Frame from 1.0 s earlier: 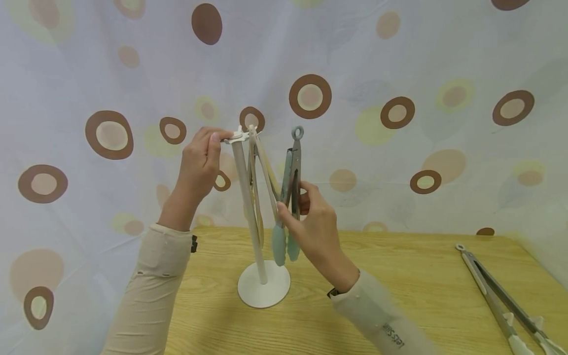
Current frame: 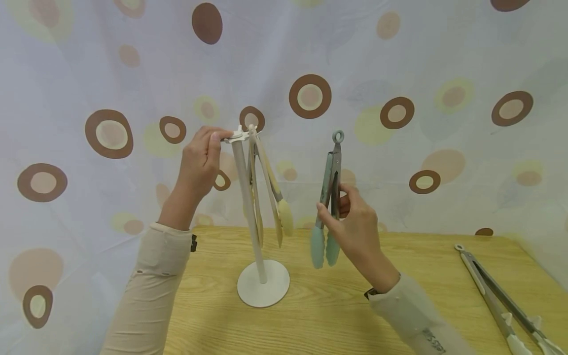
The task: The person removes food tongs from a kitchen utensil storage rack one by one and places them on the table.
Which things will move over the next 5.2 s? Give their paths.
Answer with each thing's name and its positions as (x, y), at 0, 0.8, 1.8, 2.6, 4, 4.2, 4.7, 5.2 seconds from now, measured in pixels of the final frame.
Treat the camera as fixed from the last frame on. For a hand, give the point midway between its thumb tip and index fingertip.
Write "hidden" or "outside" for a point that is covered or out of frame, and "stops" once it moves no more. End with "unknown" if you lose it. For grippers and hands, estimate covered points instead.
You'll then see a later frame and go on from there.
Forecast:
steel tongs with mint green tips: (330, 199) (351, 205) (382, 219) (402, 230) (421, 240) (422, 243) (422, 247) (421, 251)
right hand: (331, 197) (353, 198) (383, 212) (401, 217) (417, 227) (418, 229) (418, 232) (416, 237)

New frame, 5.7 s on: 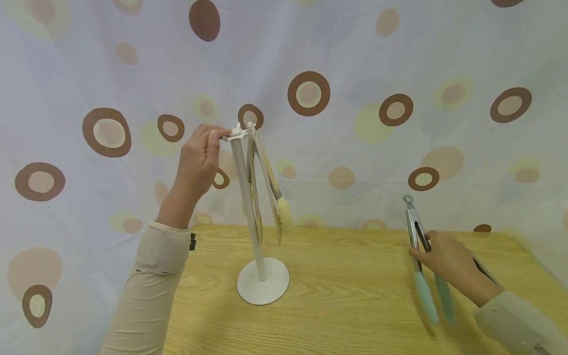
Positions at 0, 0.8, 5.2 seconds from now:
steel tongs with mint green tips: (422, 256) (431, 272) hidden
right hand: (417, 248) (426, 262) unknown

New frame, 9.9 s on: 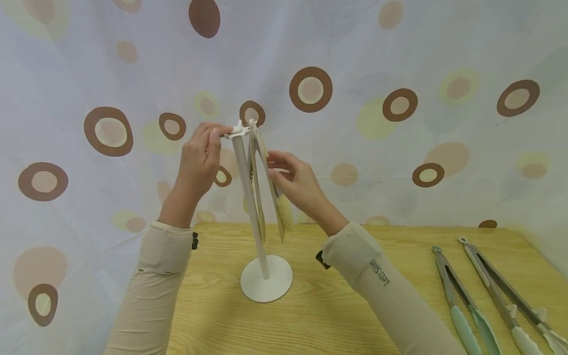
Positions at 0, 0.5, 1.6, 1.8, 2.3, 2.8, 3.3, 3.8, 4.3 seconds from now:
cream slotted plastic tongs: (265, 184) (265, 184) (264, 185) (265, 186) (267, 191) (270, 195) (272, 193) (276, 193) (280, 192)
right hand: (275, 164) (273, 164) (270, 180) (269, 182) (272, 188) (276, 188) (279, 186) (283, 185) (287, 184)

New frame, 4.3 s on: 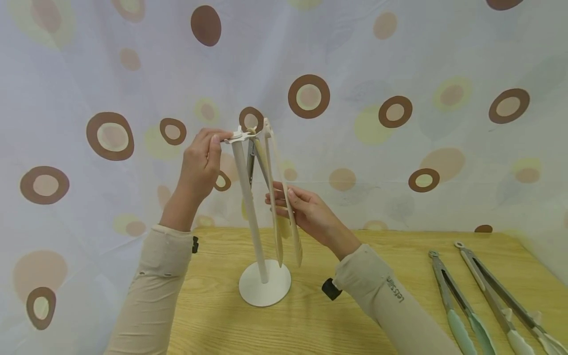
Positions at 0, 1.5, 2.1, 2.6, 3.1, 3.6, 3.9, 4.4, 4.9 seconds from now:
cream slotted plastic tongs: (279, 195) (311, 202) (328, 208) (347, 218) (362, 230) (375, 236) (381, 241) (388, 252) (395, 260)
right hand: (285, 188) (315, 192) (332, 196) (349, 203) (364, 212) (377, 219) (382, 222) (386, 233) (391, 241)

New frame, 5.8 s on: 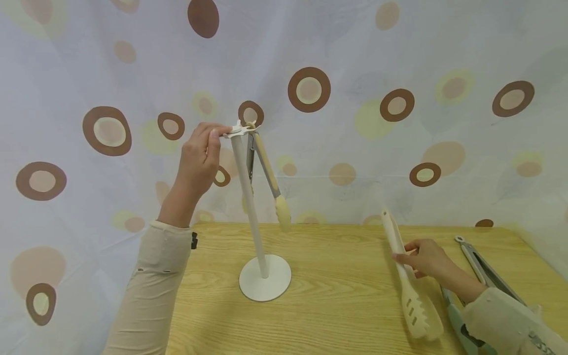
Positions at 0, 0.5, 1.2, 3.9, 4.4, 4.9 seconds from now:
cream slotted plastic tongs: (405, 273) (408, 280) (410, 285) hidden (407, 303) (407, 303)
right hand: (402, 249) (402, 254) (405, 266) unknown

